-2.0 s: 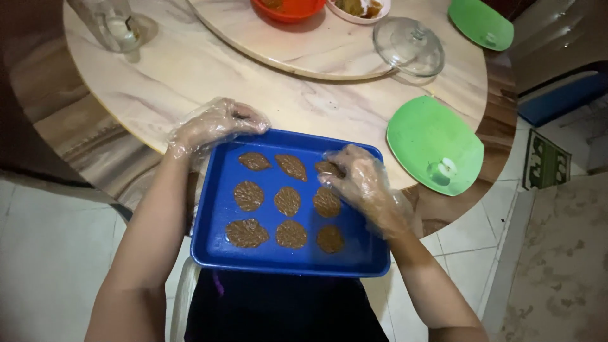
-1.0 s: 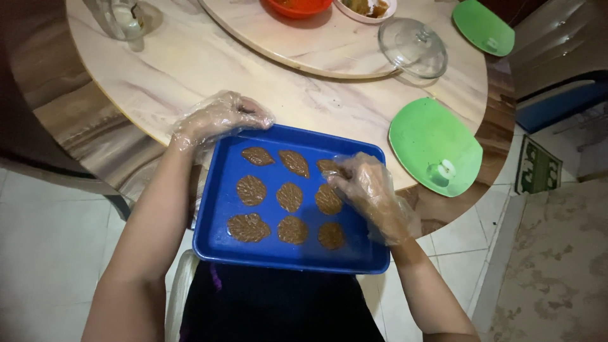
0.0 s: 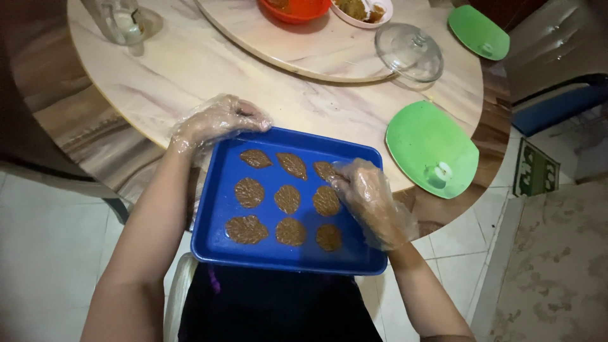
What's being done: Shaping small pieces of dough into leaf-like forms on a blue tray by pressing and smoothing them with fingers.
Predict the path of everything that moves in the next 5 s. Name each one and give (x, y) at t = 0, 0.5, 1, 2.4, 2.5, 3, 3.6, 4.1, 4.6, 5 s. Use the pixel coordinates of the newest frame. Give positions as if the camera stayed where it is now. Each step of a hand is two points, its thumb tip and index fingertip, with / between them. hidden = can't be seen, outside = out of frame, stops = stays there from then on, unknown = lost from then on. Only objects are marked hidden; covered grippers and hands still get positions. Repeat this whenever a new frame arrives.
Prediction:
right hand: (327, 182)/(328, 173) (332, 183)/(336, 183) (332, 181)/(344, 184) (333, 184)/(333, 175) (332, 184)/(330, 174) (323, 181)/(320, 163) (313, 172)/(313, 162) (308, 169)/(310, 166) (305, 159)/(313, 162) (306, 162)/(315, 166)

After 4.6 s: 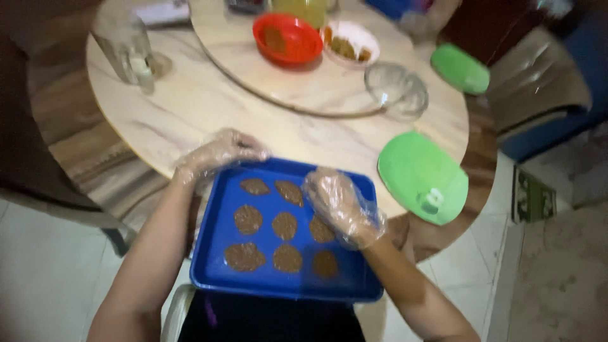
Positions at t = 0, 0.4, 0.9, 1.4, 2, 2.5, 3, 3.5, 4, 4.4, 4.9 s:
left hand: (270, 159)/(268, 157) (269, 154)/(269, 153) (269, 154)/(268, 157) (295, 147)/(293, 145) (288, 143)/(291, 139) stops

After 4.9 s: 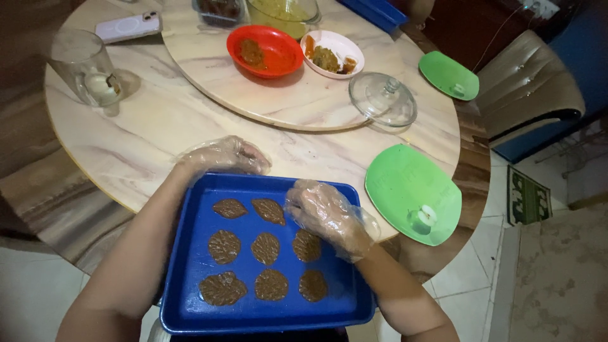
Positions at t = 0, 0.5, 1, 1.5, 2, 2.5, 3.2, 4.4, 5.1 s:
right hand: (288, 207)/(292, 209) (288, 203)/(295, 207) (292, 216)/(297, 209) (295, 220)/(302, 211) (307, 225)/(304, 210) (310, 223)/(301, 207) (308, 219)/(298, 203) (320, 216)/(298, 200) (308, 222)/(293, 201)

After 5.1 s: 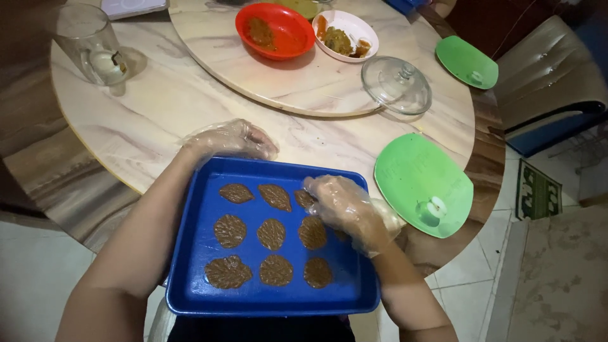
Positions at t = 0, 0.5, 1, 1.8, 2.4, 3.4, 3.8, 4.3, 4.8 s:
left hand: (272, 157)/(276, 155) (268, 157)/(274, 153) (269, 157)/(272, 155) (273, 155)/(277, 155) (277, 170)/(277, 163) (279, 169)/(280, 162) (279, 169)/(281, 162) (267, 172)/(272, 167) (270, 174)/(276, 168)
right hand: (315, 208)/(301, 188) (297, 203)/(301, 197) (348, 209)/(347, 198) (336, 230)/(346, 222) (333, 222)/(341, 211) (336, 215)/(336, 212) (342, 224)/(342, 220) (341, 228)/(348, 227) (333, 214)/(342, 218)

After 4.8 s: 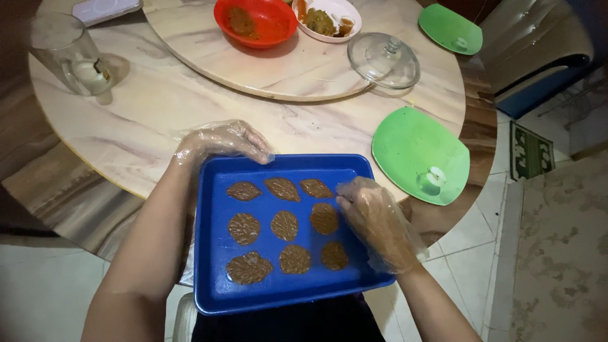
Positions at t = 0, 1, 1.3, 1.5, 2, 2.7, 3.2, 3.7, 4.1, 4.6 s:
right hand: (335, 196)/(345, 199) (335, 190)/(344, 202) (339, 192)/(350, 196) (344, 214)/(349, 205) (343, 215)/(351, 199) (354, 210)/(349, 224) (358, 218)/(348, 197) (349, 210)/(344, 206) (363, 192)/(372, 197) (447, 207)/(507, 196)

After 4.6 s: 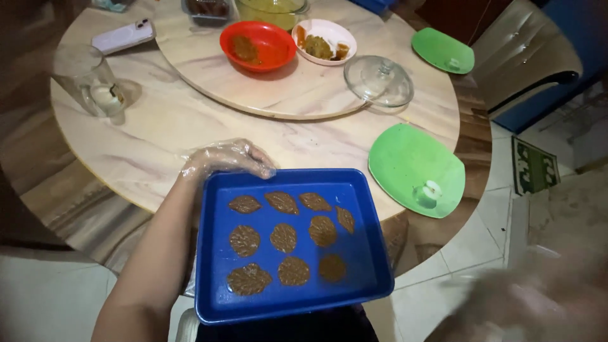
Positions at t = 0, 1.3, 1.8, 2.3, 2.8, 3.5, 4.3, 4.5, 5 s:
right hand: (438, 218)/(493, 207) (343, 228)/(345, 209) (329, 223)/(338, 218) (333, 216)/(341, 223) (333, 216)/(343, 225) (333, 206)/(343, 212) (333, 217)/(342, 223) (335, 219)/(343, 218) (344, 219)/(346, 222)

